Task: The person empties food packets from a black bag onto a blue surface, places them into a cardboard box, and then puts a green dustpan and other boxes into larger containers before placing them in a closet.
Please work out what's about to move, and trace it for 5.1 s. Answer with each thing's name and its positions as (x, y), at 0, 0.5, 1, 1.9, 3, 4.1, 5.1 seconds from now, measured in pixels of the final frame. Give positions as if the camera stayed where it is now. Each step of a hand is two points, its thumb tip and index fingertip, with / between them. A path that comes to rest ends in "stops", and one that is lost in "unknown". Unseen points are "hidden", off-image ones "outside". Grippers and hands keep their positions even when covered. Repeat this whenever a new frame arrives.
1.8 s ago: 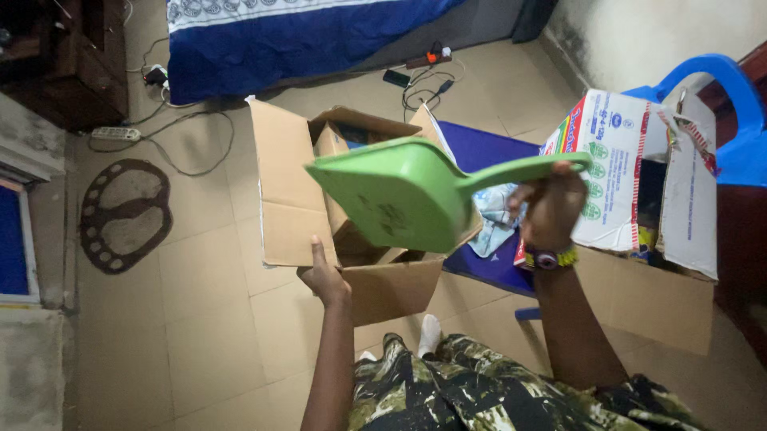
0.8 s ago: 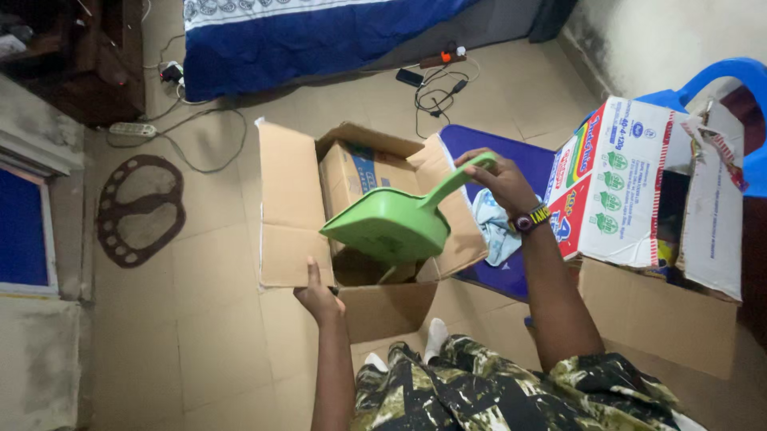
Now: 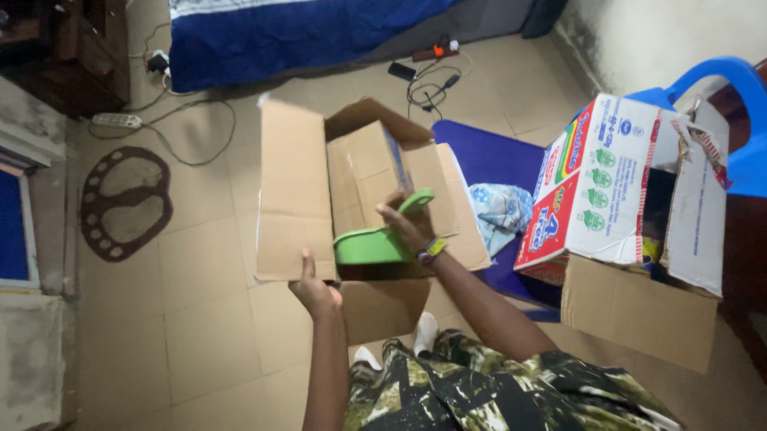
green dustpan: (381, 239) (383, 231) (402, 214) (405, 242) (405, 238) (380, 298) outside
large open brown cardboard box: (369, 215) (361, 225) (411, 218) (411, 216) (425, 213) (382, 230) outside
brown and blue cream crackers box: (369, 180) (350, 181) (390, 155) (420, 176) (423, 176) (386, 210) outside
left hand: (303, 254)/(295, 249) (292, 267)/(287, 263) (321, 263)/(331, 253) (339, 268)/(341, 262) (402, 273)/(370, 245) (348, 308)/(351, 297) (432, 417)/(439, 402)
right hand: (380, 211)/(388, 211) (393, 181)/(405, 181) (395, 161)/(408, 160) (395, 198)/(404, 204) (397, 198)/(411, 179) (456, 296)/(467, 259) outside

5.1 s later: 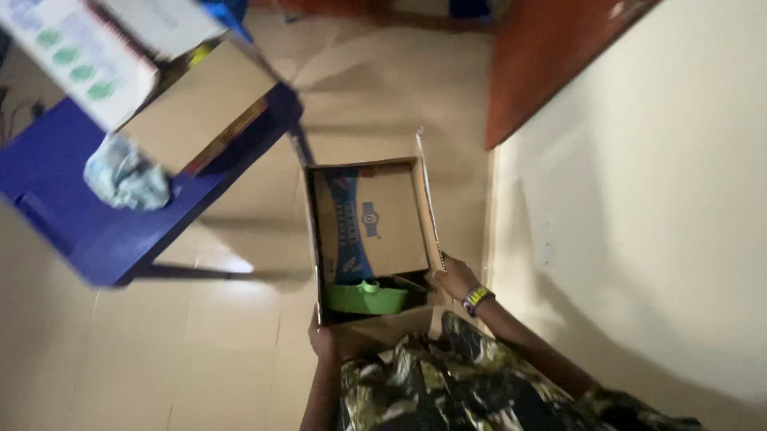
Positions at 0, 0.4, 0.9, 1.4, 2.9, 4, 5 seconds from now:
green dustpan: (366, 298) (431, 233) (459, 167) (445, 78) outside outside outside
large open brown cardboard box: (372, 249) (443, 192) (469, 133) (449, 44) outside outside outside
brown and blue cream crackers box: (368, 223) (442, 168) (465, 114) (436, 35) hidden hidden hidden
left hand: (322, 309)/(319, 295) (389, 242)/(388, 243) (421, 179)/(420, 180) (417, 95)/(409, 97) outside (462, 25)/(450, 6) outside
right hand: (436, 274)/(437, 251) (494, 222)/(503, 203) (522, 153)/(522, 140) (495, 67)/(490, 56) outside (468, 13)/(473, 16) outside

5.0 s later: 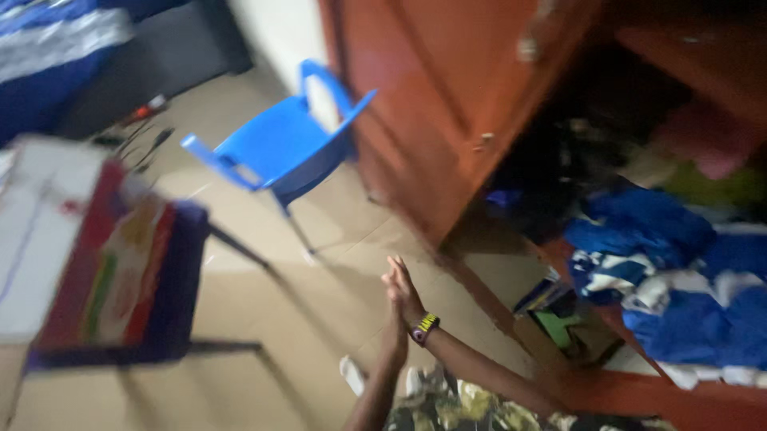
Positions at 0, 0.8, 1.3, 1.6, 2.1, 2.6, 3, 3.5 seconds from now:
white and red Indomie carton: (78, 251) (52, 278) (66, 287) (145, 278) (117, 295) (134, 289) (233, 254) (469, 310)
left hand: (392, 297)/(389, 278) (142, 367)/(91, 338) outside (103, 379)/(56, 348) (91, 388)/(73, 377) (84, 407)/(69, 382) (180, 388)/(162, 354) (409, 339)/(405, 322)
right hand: (388, 273)/(391, 254) (127, 307)/(154, 327) (190, 327)/(196, 316) (260, 331)/(258, 313) (203, 363)/(207, 363) (245, 349)/(241, 331) (339, 349)/(342, 324) (479, 380)/(483, 369)

